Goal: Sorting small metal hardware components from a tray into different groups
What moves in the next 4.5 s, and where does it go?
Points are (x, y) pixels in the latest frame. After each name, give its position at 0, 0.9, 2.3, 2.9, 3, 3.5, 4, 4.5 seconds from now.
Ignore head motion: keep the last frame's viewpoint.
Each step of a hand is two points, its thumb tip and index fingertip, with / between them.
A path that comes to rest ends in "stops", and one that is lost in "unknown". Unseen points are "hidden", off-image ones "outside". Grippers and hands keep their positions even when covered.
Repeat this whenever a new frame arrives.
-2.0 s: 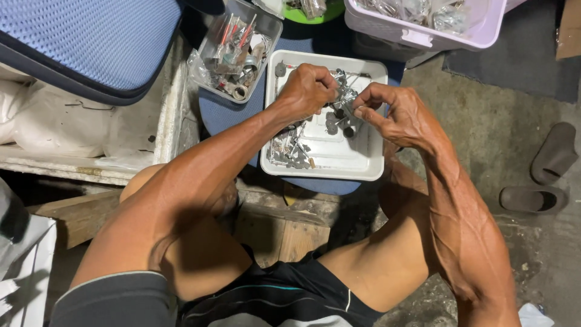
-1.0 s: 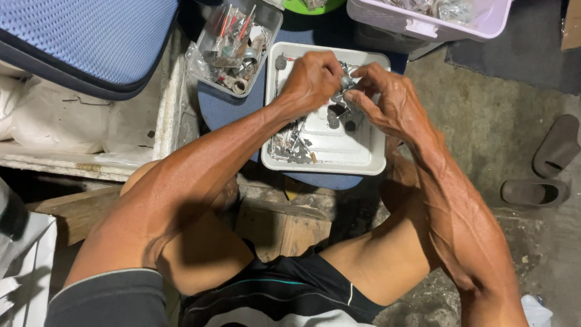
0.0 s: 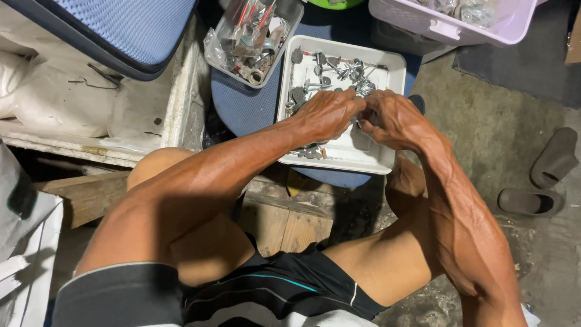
silver roofing nail: hidden (367, 90) (365, 89) (376, 115) (368, 120) hidden hidden hidden
left hand: (342, 119)/(353, 113) (351, 85)/(350, 82) (354, 83)/(358, 87) (334, 69)/(338, 75) (343, 105)/(349, 104) (362, 113)/(362, 121) (366, 96)/(365, 97) (362, 105)/(371, 106)
right hand: (366, 126)/(370, 119) (374, 97)/(373, 92) (369, 96)/(373, 87) (386, 128)/(378, 119) (390, 142)/(380, 124) (402, 118)/(397, 117) (388, 114)/(386, 113) (379, 110)/(377, 112)

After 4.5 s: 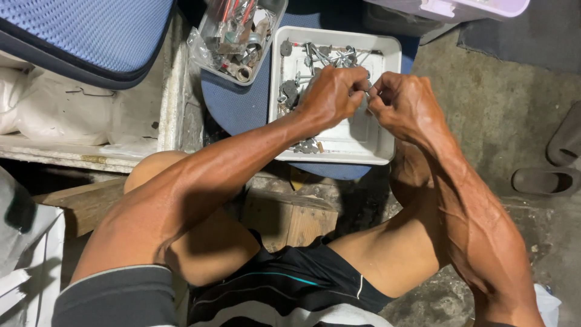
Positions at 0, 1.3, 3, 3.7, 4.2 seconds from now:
left hand: (357, 95)/(366, 96) (395, 197)/(395, 208) (318, 78)/(315, 80) (316, 73)/(316, 79) (329, 70)/(332, 68)
right hand: (374, 99)/(372, 101) (378, 86)/(366, 77) unknown

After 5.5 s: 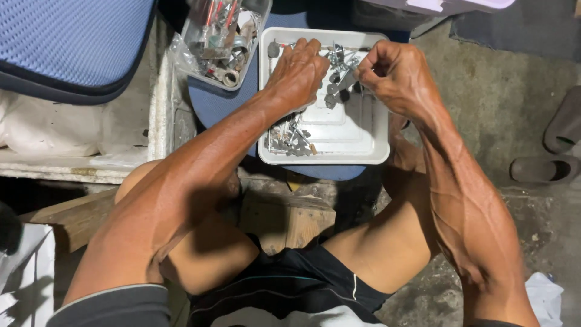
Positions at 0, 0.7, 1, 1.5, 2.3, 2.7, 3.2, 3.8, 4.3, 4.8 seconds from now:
bunch of silver roofing nails: (355, 74) (364, 75) (364, 75) (362, 56) (334, 55) (328, 53) (344, 65) (347, 70) (347, 73) hidden
left hand: (303, 78)/(314, 86) (312, 84)/(322, 78) (305, 81)/(312, 85) (327, 67)/(330, 67) (328, 63)/(330, 66) (323, 53)/(327, 55) (337, 52)/(337, 57) (333, 58)/(334, 62) (302, 53)/(311, 63) (322, 102)/(325, 104)
right hand: (358, 71)/(367, 78) (362, 81)/(359, 71) (363, 79)/(363, 73) (356, 61)/(365, 54) (350, 59)/(340, 60) (335, 57)/(330, 49) (342, 71)/(337, 48) (335, 88)/(338, 58) (350, 80)/(346, 77) (378, 89)/(371, 83)

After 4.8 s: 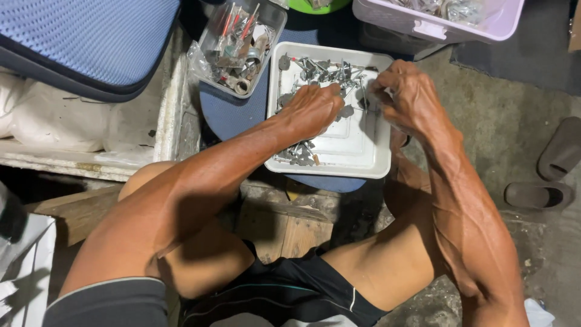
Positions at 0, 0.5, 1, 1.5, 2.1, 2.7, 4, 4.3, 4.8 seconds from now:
silver roofing nail: hidden (359, 95) (341, 100) (346, 94) hidden hidden hidden hidden hidden
silver roofing nail: hidden hidden hidden hidden hidden hidden (372, 97) (370, 95) (357, 97)
left hand: (325, 113)/(328, 115) (328, 97)/(334, 96) (332, 94)/(332, 90) (346, 94)/(346, 94) (306, 74)/(310, 86) (312, 85)/(317, 93) (335, 81)/(338, 90) (342, 82)/(346, 73) (346, 91)/(343, 100)
right hand: (379, 104)/(373, 98) (372, 111)/(373, 102) (350, 105)/(352, 107) (343, 102)/(356, 90) (358, 97)/(355, 91) (350, 88)/(351, 87) (377, 93)/(378, 94) (374, 89)/(376, 91) (365, 95)/(364, 90)

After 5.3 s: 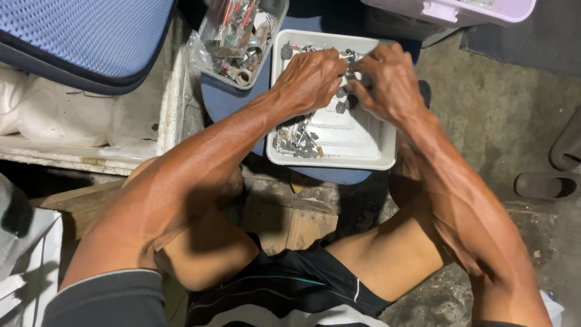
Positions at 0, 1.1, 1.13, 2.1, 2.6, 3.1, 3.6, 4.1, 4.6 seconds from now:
left hand: (330, 74)/(338, 79) (347, 75)/(345, 86) (347, 76)/(346, 86) (350, 72)/(357, 81) (343, 95)/(349, 103) (349, 99)/(355, 101) (340, 77)/(339, 79) (333, 67)/(335, 70) (320, 58)/(323, 62)
right hand: (359, 81)/(362, 72) (376, 95)/(375, 93) (374, 94)/(373, 93) (365, 82)/(371, 82) (367, 72)/(364, 68) (357, 79)/(359, 77) (373, 78)/(365, 76) (376, 78)/(372, 74) (366, 69)/(358, 60)

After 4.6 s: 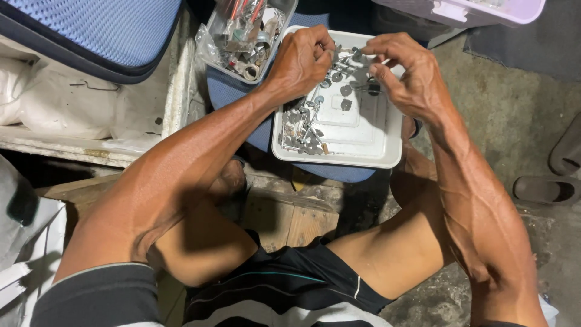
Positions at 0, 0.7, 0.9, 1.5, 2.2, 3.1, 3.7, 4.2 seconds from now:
silver roofing nail: hidden hidden hidden hidden hidden hidden (361, 64) (394, 58)
left hand: (327, 53)/(331, 57) (316, 47)/(319, 56) (320, 49)/(321, 57) (338, 62)/(336, 70) (341, 64)/(339, 64) (336, 64)/(334, 76) (359, 62)/(356, 65) (374, 85)/(373, 96)
right hand: (373, 65)/(366, 56) (368, 73)/(368, 69) (397, 68)/(393, 65) (383, 80)/(386, 76) (363, 85)/(366, 83) (379, 59)/(382, 44) (362, 79)/(373, 55) (396, 59)/(400, 57)

